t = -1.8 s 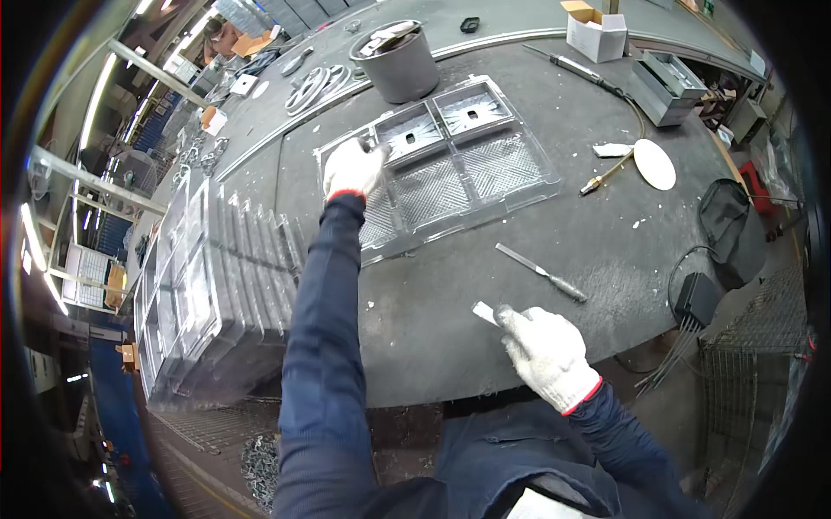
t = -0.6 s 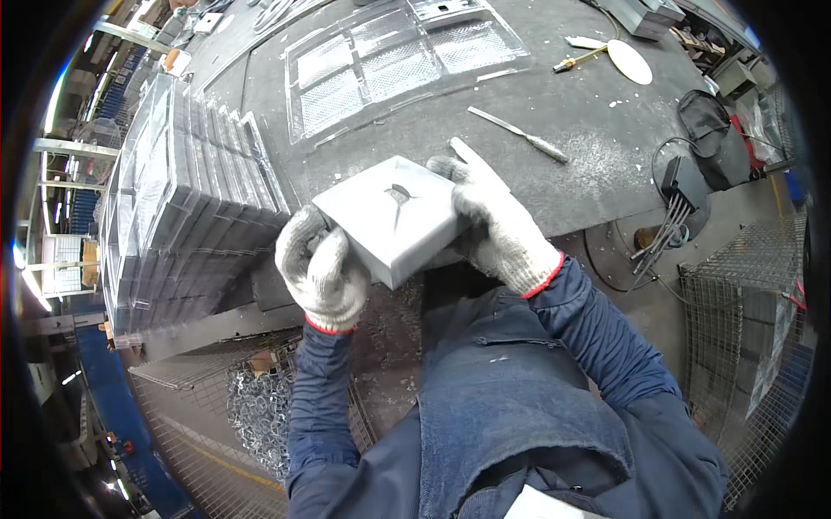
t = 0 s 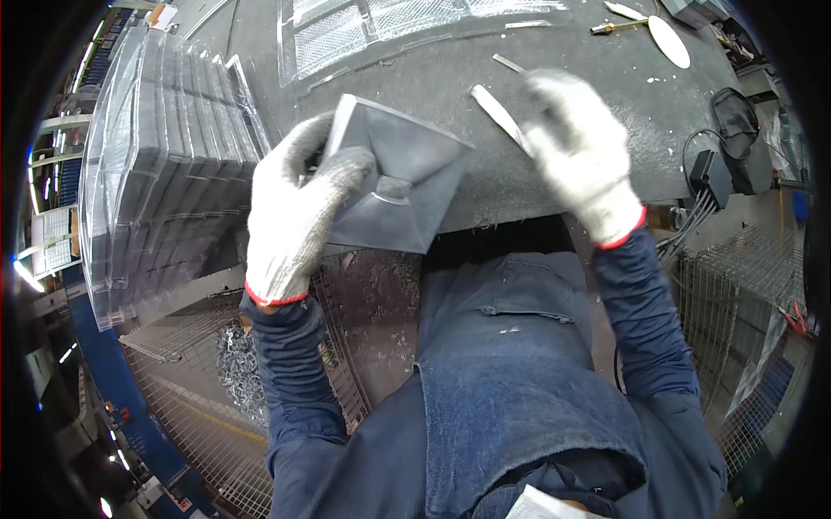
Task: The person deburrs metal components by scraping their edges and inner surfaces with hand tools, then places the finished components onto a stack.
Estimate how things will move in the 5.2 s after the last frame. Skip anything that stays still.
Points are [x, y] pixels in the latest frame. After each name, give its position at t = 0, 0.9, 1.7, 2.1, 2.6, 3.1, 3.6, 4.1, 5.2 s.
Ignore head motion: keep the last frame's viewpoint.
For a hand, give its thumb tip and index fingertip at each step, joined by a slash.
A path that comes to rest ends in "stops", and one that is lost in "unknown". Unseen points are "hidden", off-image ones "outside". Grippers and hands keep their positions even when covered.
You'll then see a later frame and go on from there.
square metal cover with center hole: [393, 178] [380, 155] [388, 147] [388, 147] [378, 133] [375, 157] [365, 168] [369, 168] [363, 159]
flat metal file: [512, 65] [434, 190] [406, 192] [414, 197] [502, 88] [439, 49] [475, 137] [416, 191] [405, 171]
left hand: [366, 158]/[347, 123] [377, 165]/[349, 121] [396, 169]/[361, 123] [397, 165]/[362, 121] [370, 202]/[329, 157] [363, 199]/[302, 144] [384, 209]/[339, 189] [388, 207]/[351, 188] [388, 201]/[359, 191]
right hand: [526, 129]/[528, 88] [476, 225]/[459, 197] [452, 222]/[441, 200] [456, 222]/[448, 205] [505, 107]/[482, 102] [435, 72]/[434, 56] [493, 164]/[484, 129] [458, 224]/[445, 198] [445, 207]/[432, 182]

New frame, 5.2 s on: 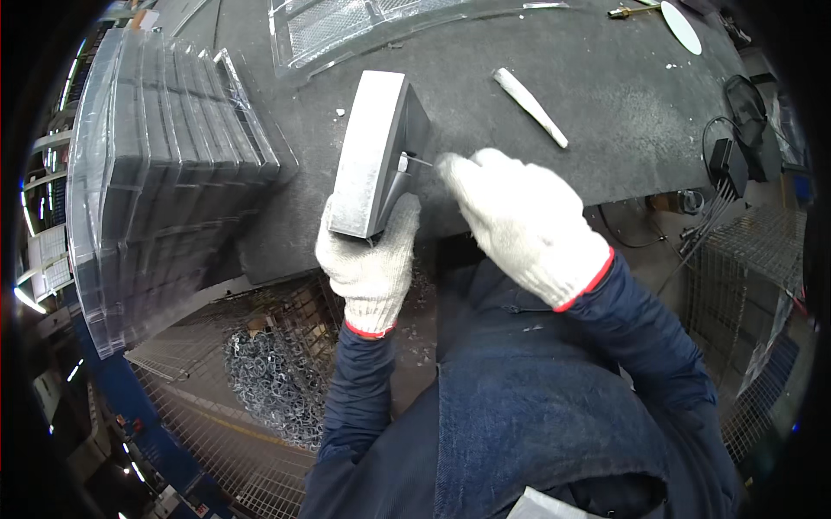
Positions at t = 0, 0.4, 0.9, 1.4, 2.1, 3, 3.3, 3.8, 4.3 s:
flat metal file: [428, 165] [422, 182] [422, 178] [411, 170] [413, 146] [564, 97] stops
white tapered sanding stick: [531, 108] [531, 108] [531, 108] [531, 108] [531, 108] [455, 172] [438, 164] [427, 169] [417, 159]
left hand: [410, 199]/[376, 190] [412, 202]/[377, 189] [412, 198]/[377, 189] [406, 193]/[373, 183] [409, 189]/[376, 177] [407, 196]/[355, 176] [405, 200]/[352, 181] [408, 200]/[360, 189] [404, 195]/[356, 176]
right hand: [475, 205]/[461, 177] [460, 209]/[453, 194] [464, 208]/[457, 194] [454, 202]/[448, 187] [450, 182]/[449, 172] [487, 200]/[478, 174] [468, 186]/[454, 159] [452, 193]/[446, 180] [434, 177]/[432, 163]

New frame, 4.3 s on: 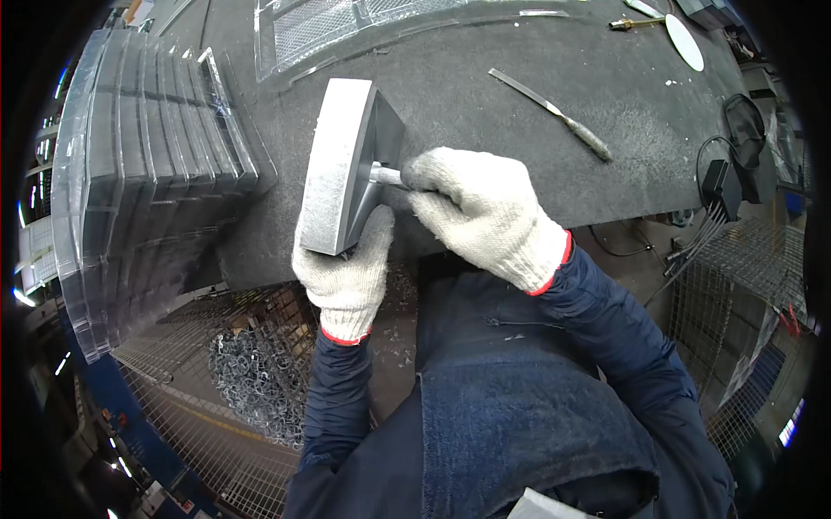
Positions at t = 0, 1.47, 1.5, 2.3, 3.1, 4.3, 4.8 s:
square metal cover with center hole: [349, 163] [355, 165] [354, 164] [344, 166] [388, 149] [358, 144] [354, 149]
white tapered sanding stick: [396, 178] [415, 178] [406, 176] [379, 172] [423, 156] [379, 177] [368, 187]
left hand: [383, 211]/[335, 189] [384, 212]/[341, 189] [384, 213]/[340, 189] [378, 216]/[313, 198] [410, 98]/[385, 57] [334, 157]/[301, 117] [339, 164]/[303, 124]
right hand: [414, 196]/[412, 181] [443, 196]/[431, 164] [434, 194]/[417, 165] [402, 199]/[393, 176] [426, 164]/[426, 139] [413, 194]/[411, 171] [408, 213]/[403, 194]

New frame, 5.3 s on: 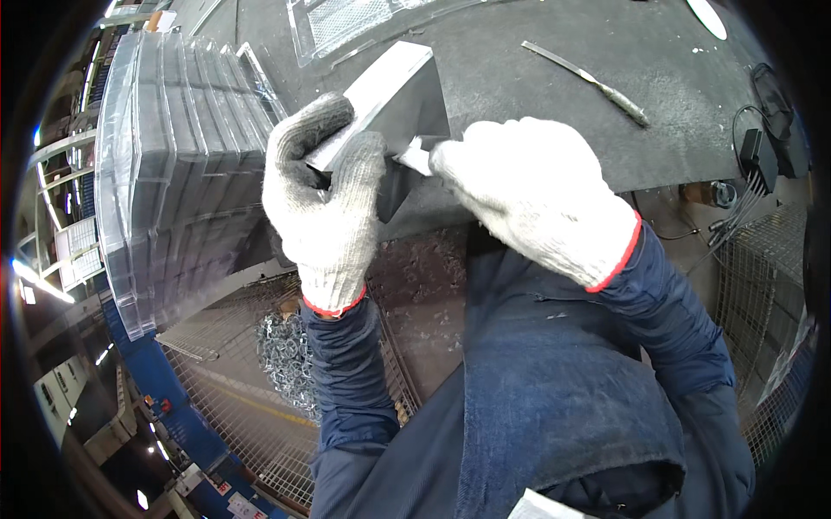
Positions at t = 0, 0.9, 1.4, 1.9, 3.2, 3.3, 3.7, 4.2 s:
square metal cover with center hole: [392, 117] [402, 153] [397, 112] [422, 112] [397, 154] [395, 155] [407, 165] [421, 83]
white tapered sanding stick: [418, 157] [437, 134] [430, 138] [448, 144] [473, 180] [465, 179] [448, 182] [458, 112]
left hand: [375, 134]/[335, 104] [432, 101]/[387, 73] [380, 144]/[325, 108] [417, 168]/[356, 127] [401, 209]/[342, 185] [400, 210]/[341, 188] [421, 223]/[355, 184] [426, 139]/[382, 95]
right hand: [460, 180]/[448, 158] [456, 140]/[451, 121] [465, 166]/[447, 137] [464, 175]/[465, 156] [513, 198]/[490, 166] [504, 202]/[483, 172] [464, 195]/[458, 166] [480, 129]/[477, 113]

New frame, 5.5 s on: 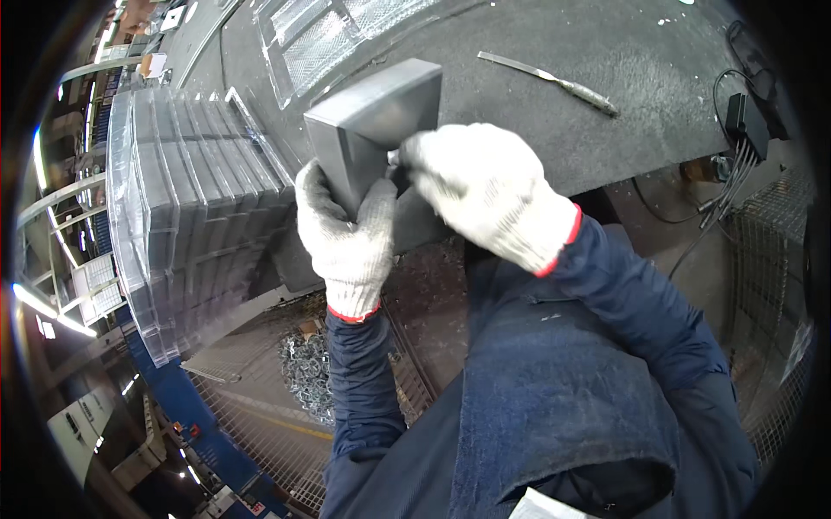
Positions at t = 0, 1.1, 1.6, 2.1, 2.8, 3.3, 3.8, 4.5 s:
square metal cover with center hole: [371, 130] [413, 166] [421, 162] [427, 153] [398, 156] [401, 148] [396, 153] [406, 153]
white tapered sanding stick: [395, 158] [443, 145] [436, 166] [423, 154] [470, 112] [440, 92] [417, 146] [445, 176]
left hand: [389, 183]/[342, 155] [376, 168]/[375, 146] [383, 161]/[383, 143] [388, 158]/[388, 137] [379, 201]/[380, 177] [351, 186]/[387, 162] [401, 178]/[386, 161] [403, 185]/[385, 163]
right hand: [434, 178]/[429, 163] [452, 169]/[429, 154] [489, 187]/[467, 170] [482, 162]/[454, 151] [511, 143]/[489, 119] [476, 120]/[461, 98] [467, 152]/[438, 136] [489, 188]/[457, 170]

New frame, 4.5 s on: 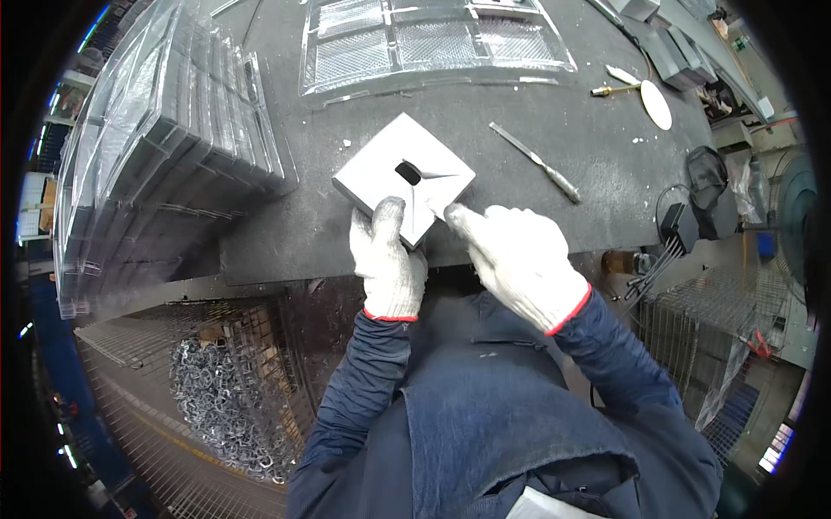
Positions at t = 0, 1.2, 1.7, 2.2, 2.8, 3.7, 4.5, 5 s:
square metal cover with center hole: [404, 176] [423, 170] [182, 19] [139, 32] hidden hidden hidden hidden
square metal cover with center hole: [504, 5] [504, 5] [504, 5] [504, 5] [504, 5] outside [425, 214] [391, 180]
white tapered sanding stick: [439, 209] [444, 166] [541, 162] [523, 162] [575, 144] hidden [582, 146] [582, 146]
left hand: [394, 205]/[376, 179] [424, 196]/[398, 171] [200, 119]/[168, 87] [132, 41]/[131, 38] outside outside [345, 161]/[369, 154] [360, 184]/[340, 169]
right hand: [472, 230]/[452, 206] [474, 213]/[453, 184] [568, 203]/[562, 169] [546, 199]/[541, 175] [591, 185]/[602, 150] [616, 142]/[603, 110] [483, 207]/[476, 142] [552, 189]/[556, 177]

